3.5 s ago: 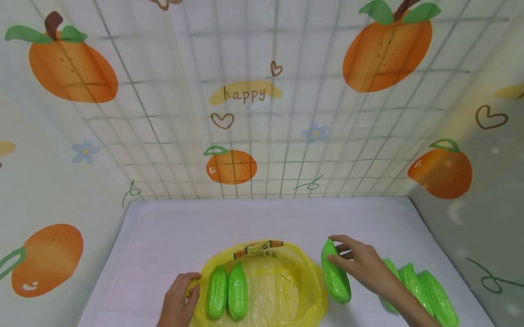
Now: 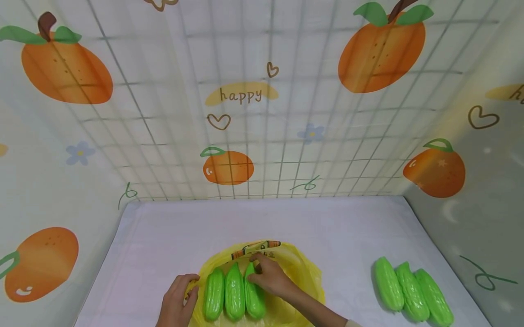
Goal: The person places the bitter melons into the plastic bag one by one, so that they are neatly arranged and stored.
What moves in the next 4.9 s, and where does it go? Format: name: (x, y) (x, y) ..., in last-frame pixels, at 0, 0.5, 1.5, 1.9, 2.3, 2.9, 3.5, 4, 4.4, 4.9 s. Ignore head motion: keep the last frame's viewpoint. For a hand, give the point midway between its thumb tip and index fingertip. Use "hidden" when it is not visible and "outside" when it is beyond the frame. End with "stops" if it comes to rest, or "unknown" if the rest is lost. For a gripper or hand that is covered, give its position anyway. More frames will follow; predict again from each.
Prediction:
green bitter melon: (390, 284) (390, 284) (390, 284) (390, 284) (390, 284) (390, 284) (384, 282) (380, 282) (380, 281) (369, 275)
right hand: (265, 264) (269, 261) (336, 244) (368, 247) (389, 251) (401, 255) (390, 255) (384, 255) (384, 254) (374, 248)

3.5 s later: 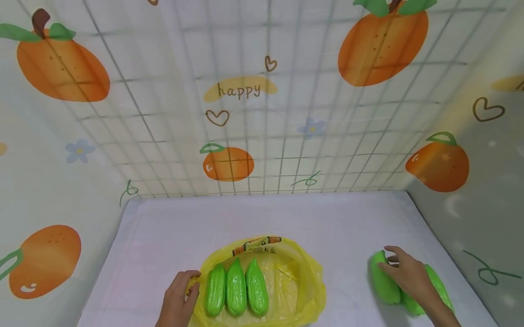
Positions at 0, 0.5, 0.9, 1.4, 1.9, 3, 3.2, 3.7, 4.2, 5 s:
green bitter melon: (385, 278) (381, 278) (381, 277) (370, 271) (355, 267) (307, 268) (301, 271) (286, 274) (276, 279) (274, 289)
right hand: (391, 251) (385, 251) (386, 249) (375, 244) (361, 241) (314, 240) (308, 242) (293, 247) (285, 254) (283, 260)

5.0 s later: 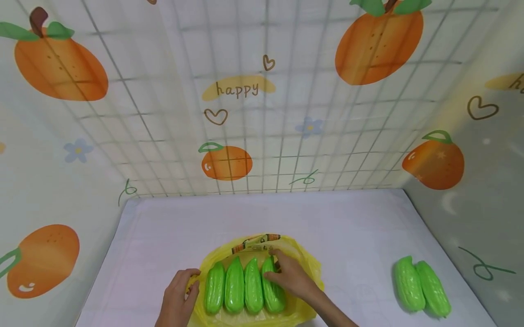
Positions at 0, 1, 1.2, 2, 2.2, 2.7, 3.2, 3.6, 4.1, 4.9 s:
green bitter melon: (409, 284) (409, 284) (409, 284) (409, 284) (409, 284) (409, 284) (409, 284) (401, 283) (381, 276) (349, 264)
right hand: (282, 258) (317, 246) (337, 240) (394, 244) (400, 244) (412, 245) (420, 250) (406, 253) unknown

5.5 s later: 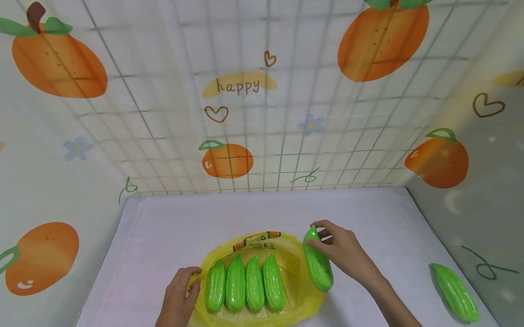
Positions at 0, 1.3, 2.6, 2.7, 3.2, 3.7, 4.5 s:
green bitter melon: (318, 260) (290, 280) stops
right hand: (322, 231) (295, 252) (325, 249) (333, 247) (390, 246) (432, 249) unknown

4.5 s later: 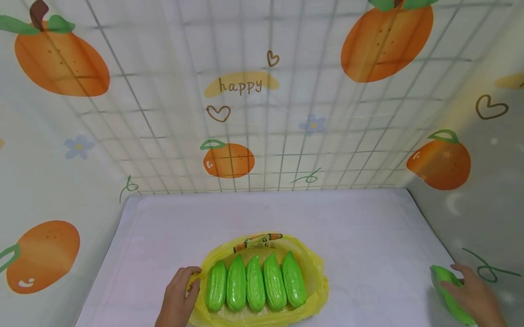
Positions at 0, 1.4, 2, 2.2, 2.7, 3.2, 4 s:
green bitter melon: hidden (376, 262) (327, 261) (312, 265) (294, 275) (286, 280) (282, 283)

